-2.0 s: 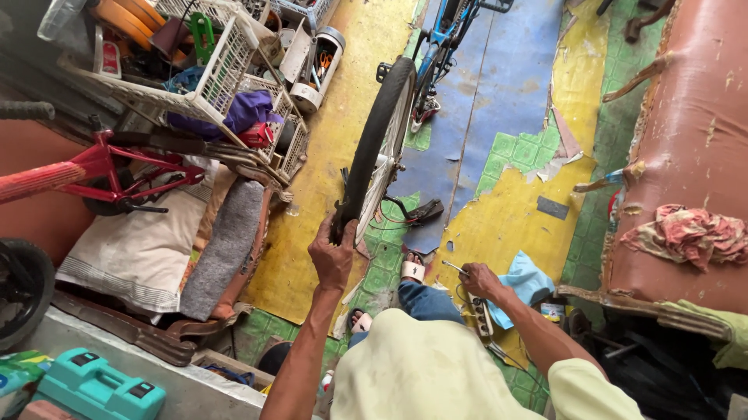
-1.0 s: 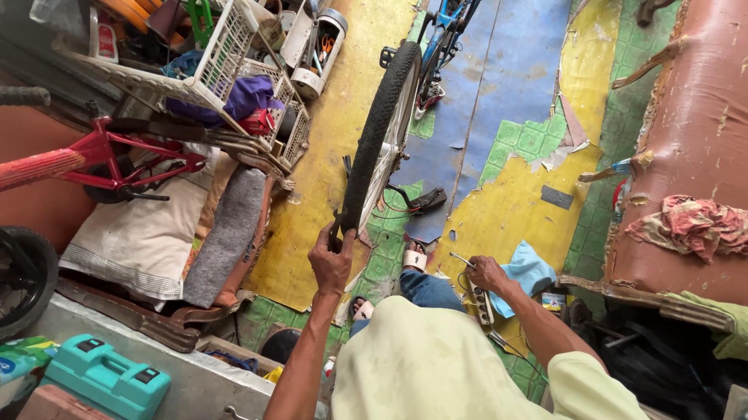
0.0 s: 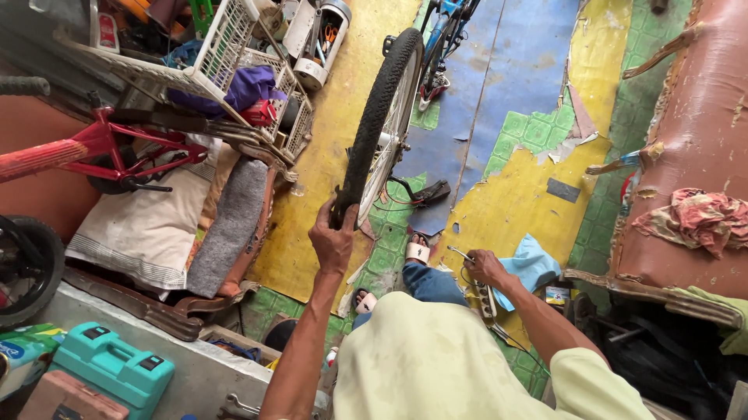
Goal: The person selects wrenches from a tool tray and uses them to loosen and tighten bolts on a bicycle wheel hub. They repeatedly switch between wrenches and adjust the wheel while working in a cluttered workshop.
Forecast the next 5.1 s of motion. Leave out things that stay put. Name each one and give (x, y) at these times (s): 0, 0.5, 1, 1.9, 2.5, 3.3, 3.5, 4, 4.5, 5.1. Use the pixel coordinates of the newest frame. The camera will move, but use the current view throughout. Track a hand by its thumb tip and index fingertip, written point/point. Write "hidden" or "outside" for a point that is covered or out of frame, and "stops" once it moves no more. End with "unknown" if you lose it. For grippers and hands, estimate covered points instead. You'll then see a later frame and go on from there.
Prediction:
dark open-end wrench: (334, 210) (346, 163) (313, 279) (325, 196) (332, 189) (335, 191) (335, 191) (336, 192) (337, 201) (337, 202)
silver combination wrench: (462, 254) (461, 248) (468, 254) (468, 251) (471, 248) (474, 249) (474, 248) (470, 245) (463, 241) (440, 233)
left hand: (355, 205)/(339, 197) (370, 150)/(354, 143) (322, 273)/(313, 275) (344, 191)/(336, 189) (352, 182)/(342, 177) (357, 183)/(343, 176) (356, 185)/(342, 177) (356, 185)/(339, 178) (354, 190)/(340, 184) (356, 194)/(343, 188)
right hand: (463, 260)/(466, 260) (464, 254)/(467, 256) (470, 259)/(471, 259) (470, 256)/(472, 257) (474, 254)/(476, 255) (476, 254)/(477, 254) (476, 254)/(476, 255) (474, 252)/(475, 253) (465, 248)/(468, 247) (441, 241)/(446, 237)

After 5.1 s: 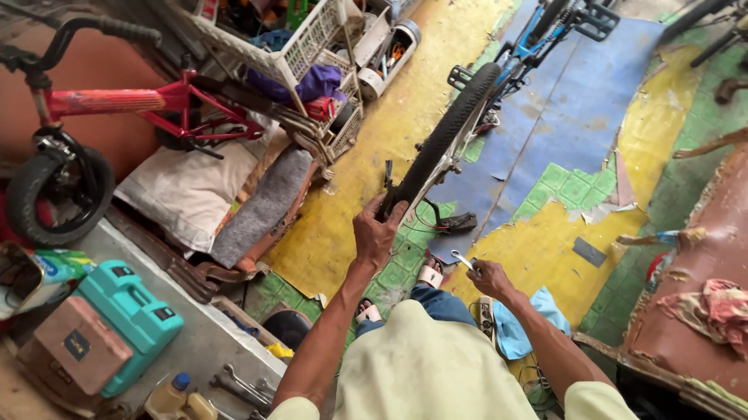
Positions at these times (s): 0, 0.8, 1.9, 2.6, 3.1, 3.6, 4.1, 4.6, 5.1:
dark open-end wrench: (385, 207) (368, 248) (373, 232) (351, 244) (344, 265) (359, 272) (332, 280) (285, 332) hidden
silver combination wrench: (465, 262) (477, 273) (476, 279) (420, 264) (344, 261) (344, 260) (325, 273) (282, 322) (215, 358)
left hand: (405, 202)/(392, 194) (377, 248)/(368, 239) (390, 229)/(376, 218) (357, 253)/(364, 259) (351, 274)/(360, 271) (365, 274)/(371, 279) (338, 282)/(345, 284) (291, 322)/(293, 318) (220, 343)/(217, 345)
right hand: (465, 270)/(471, 268) (476, 280)/(482, 279) (476, 286)/(481, 286) (425, 276)/(432, 275) (356, 264)/(359, 270) (354, 266)/(353, 270) (342, 284)/(343, 271) (327, 304)/(327, 291) (378, 281)/(380, 274)

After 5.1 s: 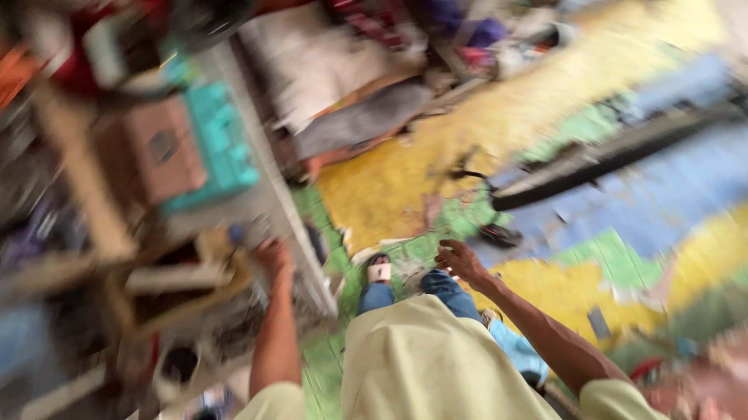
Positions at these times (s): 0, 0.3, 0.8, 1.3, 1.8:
silver combination wrench: (267, 232) (257, 231) (254, 231) (251, 232) hidden
left hand: (278, 221)/(273, 222) (273, 233)/(271, 242) (280, 228)/(273, 235) (285, 227)/(275, 233) (337, 203)/(323, 197)
right hand: (439, 247)/(438, 242) (480, 257)/(479, 256) (497, 273)/(496, 272) (497, 276)/(496, 274) (505, 276)/(504, 275)

